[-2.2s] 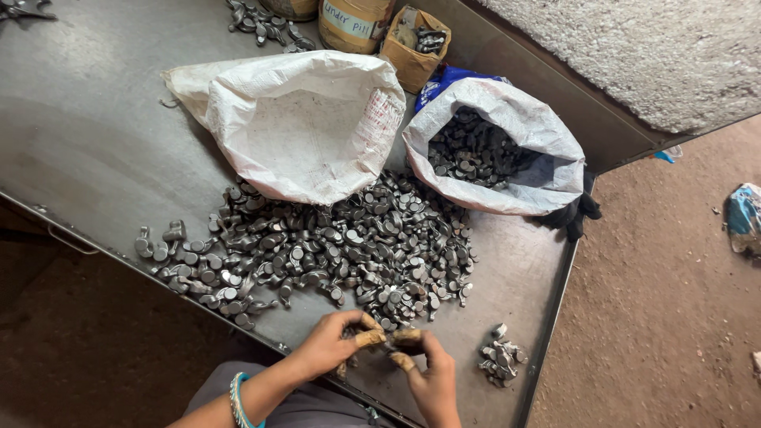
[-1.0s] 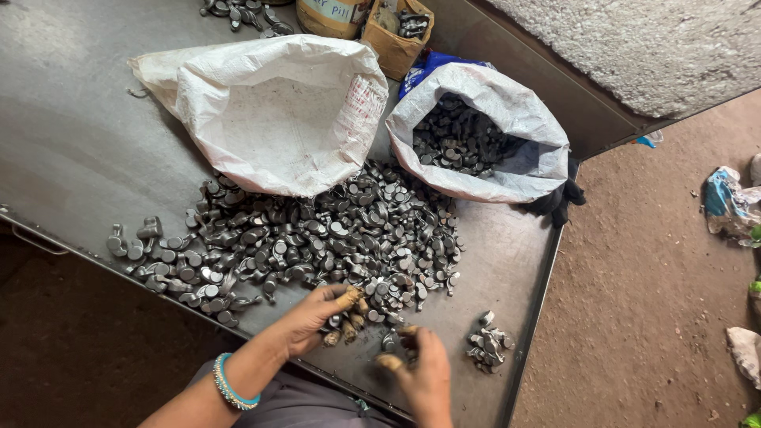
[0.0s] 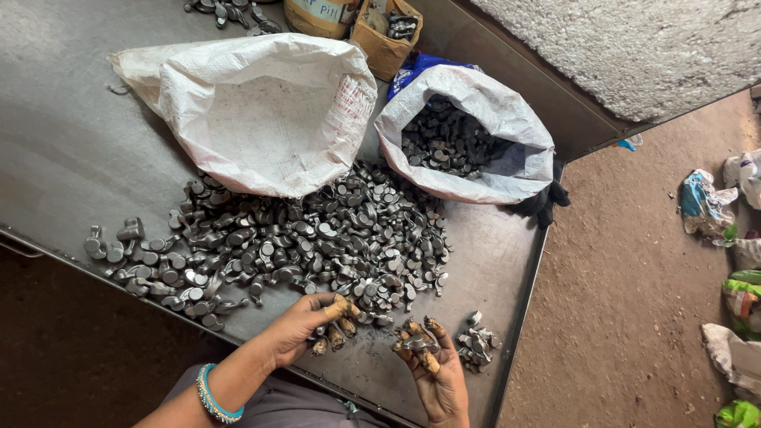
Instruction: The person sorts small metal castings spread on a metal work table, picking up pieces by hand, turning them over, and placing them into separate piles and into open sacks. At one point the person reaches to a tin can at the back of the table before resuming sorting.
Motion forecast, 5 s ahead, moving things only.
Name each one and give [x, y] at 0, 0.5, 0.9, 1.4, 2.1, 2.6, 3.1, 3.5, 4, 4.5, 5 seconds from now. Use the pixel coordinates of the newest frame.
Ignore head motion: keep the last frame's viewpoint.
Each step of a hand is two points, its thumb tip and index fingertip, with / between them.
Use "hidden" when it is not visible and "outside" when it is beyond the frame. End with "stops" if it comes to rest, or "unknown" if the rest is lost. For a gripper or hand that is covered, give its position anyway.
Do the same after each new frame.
handful of metal castings: [329, 331] [330, 333] [333, 333] [351, 348] [344, 337] [349, 354] [343, 332] [330, 331] [333, 336] [333, 333] [329, 331]
small steel casting: [383, 320] [383, 320] [395, 323] [393, 335] hidden hidden hidden hidden hidden hidden hidden
small steel casting: hidden hidden hidden hidden [395, 299] [386, 339] [430, 349] hidden hidden hidden hidden
small steel casting: hidden hidden hidden hidden hidden hidden hidden [390, 327] [414, 340] [460, 336] hidden
left hand: [344, 306]/[353, 311] [347, 343]/[354, 309] [347, 345]/[358, 315] [364, 320]/[373, 330] [366, 326]/[368, 320] [374, 351]/[368, 339] [361, 321]/[360, 315] [344, 313]/[344, 308] [351, 319]/[352, 314] [352, 318]/[353, 315] [348, 314]/[348, 310]
right hand: [426, 350]/[431, 324] [412, 332]/[423, 309] [396, 335]/[407, 319] [411, 341]/[405, 323] [410, 303]/[413, 295] [396, 342]/[401, 332] [423, 352]/[433, 337] [393, 333]/[399, 320] [420, 343]/[414, 327] [449, 340]/[460, 324] [453, 323]/[459, 300]

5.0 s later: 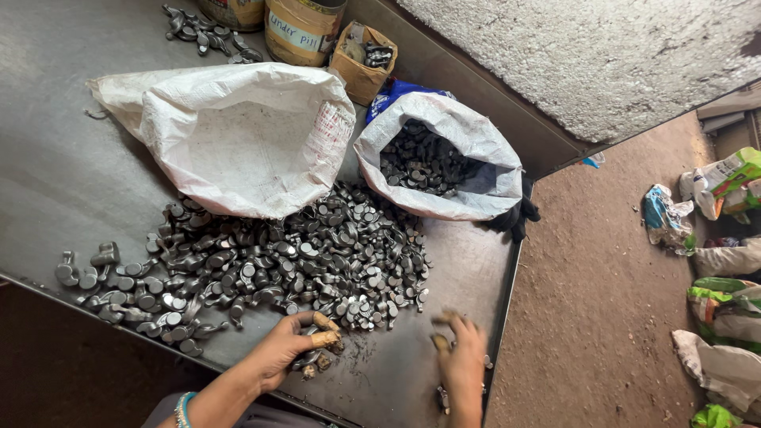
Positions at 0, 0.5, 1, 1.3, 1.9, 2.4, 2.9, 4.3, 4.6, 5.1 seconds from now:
handful of metal castings: [312, 353] [315, 359] [327, 359] [332, 363] [321, 372] stops
small steel casting: hidden [392, 351] [369, 346] [371, 346] [442, 370] hidden hidden hidden hidden hidden
small steel casting: hidden hidden hidden hidden hidden [385, 352] [402, 359] hidden hidden hidden
left hand: [331, 335]/[331, 331] [335, 342]/[337, 339] [353, 355]/[350, 346] [355, 347]/[349, 350] [343, 346]/[346, 356] [339, 343]/[339, 350] [341, 347]/[341, 352] [338, 334]/[347, 344] [332, 334]/[342, 338] [331, 336]/[341, 341]
right hand: [436, 340]/[441, 317] [389, 359]/[399, 339] [391, 349]/[395, 340] [388, 351]/[391, 339] [423, 369]/[430, 354] [380, 359]/[391, 343] [412, 362]/[407, 345] [379, 327]/[387, 303] [378, 351]/[390, 335] [396, 359]/[409, 344]

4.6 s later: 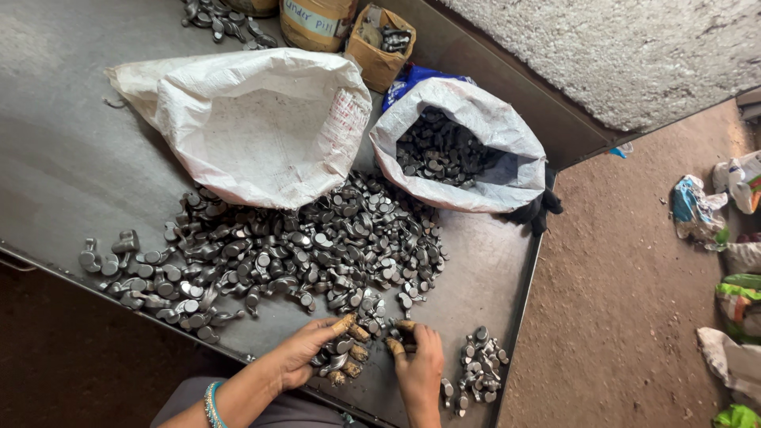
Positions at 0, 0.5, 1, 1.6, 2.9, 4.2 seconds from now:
handful of metal castings: [337, 353] [336, 356] [335, 359] [322, 332] [339, 352] [334, 348]
small steel casting: [396, 332] [406, 340] [411, 341] hidden hidden hidden
small steel casting: hidden hidden hidden [372, 348] [392, 347] hidden
left hand: [346, 323]/[356, 327] [344, 325]/[354, 330] [350, 328]/[363, 336] [320, 302]/[337, 307] [343, 318]/[361, 328] [337, 320]/[350, 329]
right hand: [391, 341]/[404, 325] [409, 349]/[422, 335] [416, 348]/[411, 333] [365, 354]/[378, 333] [407, 341]/[394, 338] [414, 340]/[407, 329]

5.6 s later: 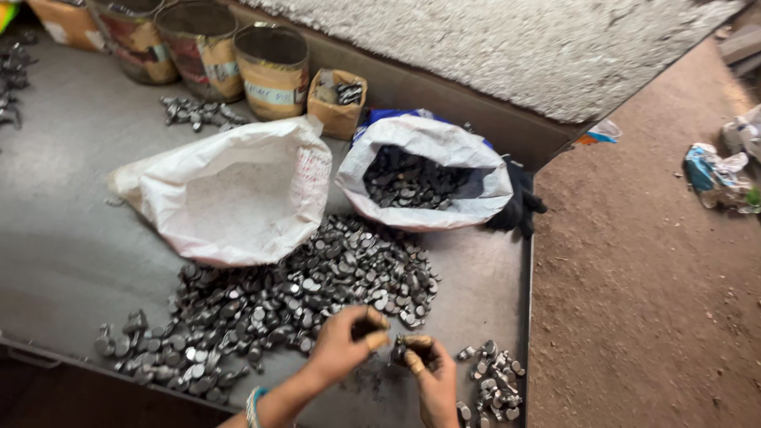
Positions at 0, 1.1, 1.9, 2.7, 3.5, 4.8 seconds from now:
small steel casting: [401, 351] [389, 376] [392, 381] hidden hidden hidden
small steel casting: hidden hidden hidden [374, 344] [433, 377] hidden
left hand: [390, 333]/[385, 319] [375, 385]/[364, 369] [374, 373]/[370, 370] [334, 372]/[328, 340] [371, 375]/[368, 357] [379, 364]/[378, 364]
right hand: [405, 352]/[406, 341] [408, 381]/[414, 356] [411, 381]/[407, 367] [363, 353]/[378, 328] [441, 382]/[438, 363] [419, 368]/[412, 365]

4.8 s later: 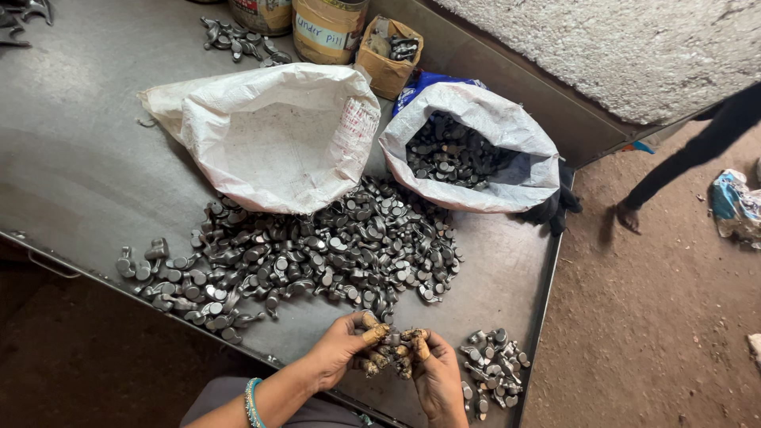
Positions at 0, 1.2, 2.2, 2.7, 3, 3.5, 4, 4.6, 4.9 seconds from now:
small steel casting: hidden [391, 313] [385, 324] [392, 321] [392, 333] [441, 361] hidden hidden hidden
small steel casting: hidden hidden hidden hidden hidden [385, 329] [390, 324] [422, 347] [465, 351]
left hand: [380, 328]/[379, 328] [356, 335]/[363, 305] [364, 313]/[376, 326] [379, 342]/[377, 315] [385, 341]/[388, 325] [374, 339]/[371, 318] [339, 319]/[340, 286] [367, 345]/[365, 312] [361, 337]/[353, 308]
right hand: [418, 339]/[411, 335] [382, 327]/[396, 303] [398, 342]/[400, 323] [407, 332]/[416, 323] [410, 346]/[420, 335] [448, 365]/[451, 352] [371, 331]/[396, 311] [433, 346]/[422, 331] [459, 350]/[462, 336]

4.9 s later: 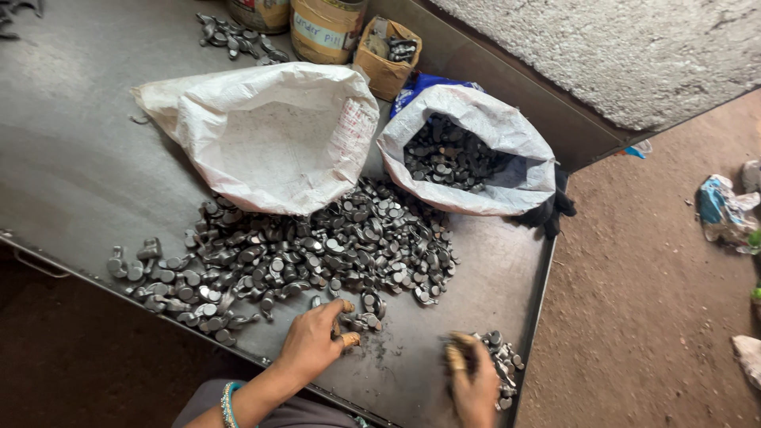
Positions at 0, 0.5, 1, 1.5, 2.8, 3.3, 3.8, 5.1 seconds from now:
small steel casting: hidden [367, 323] [395, 335] [394, 341] hidden hidden hidden hidden
few metal castings: hidden hidden [359, 334] [353, 352] [340, 333] [348, 338] [350, 344] [352, 351]
small steel casting: hidden hidden hidden hidden hidden [392, 315] [407, 319] [424, 342]
left hand: [355, 338]/[348, 309] [338, 334]/[335, 303] [369, 345]/[363, 317] [381, 352]/[378, 336] [355, 316]/[355, 317] [369, 348]/[364, 300] [371, 358]/[368, 309] [379, 352]/[374, 341]
right hand: [453, 352]/[456, 338] [378, 338]/[364, 307] [406, 339]/[406, 326] [415, 344]/[413, 334] [374, 313]/[384, 294] [387, 325]/[391, 304] [406, 331]/[420, 302] [437, 343]/[437, 333]

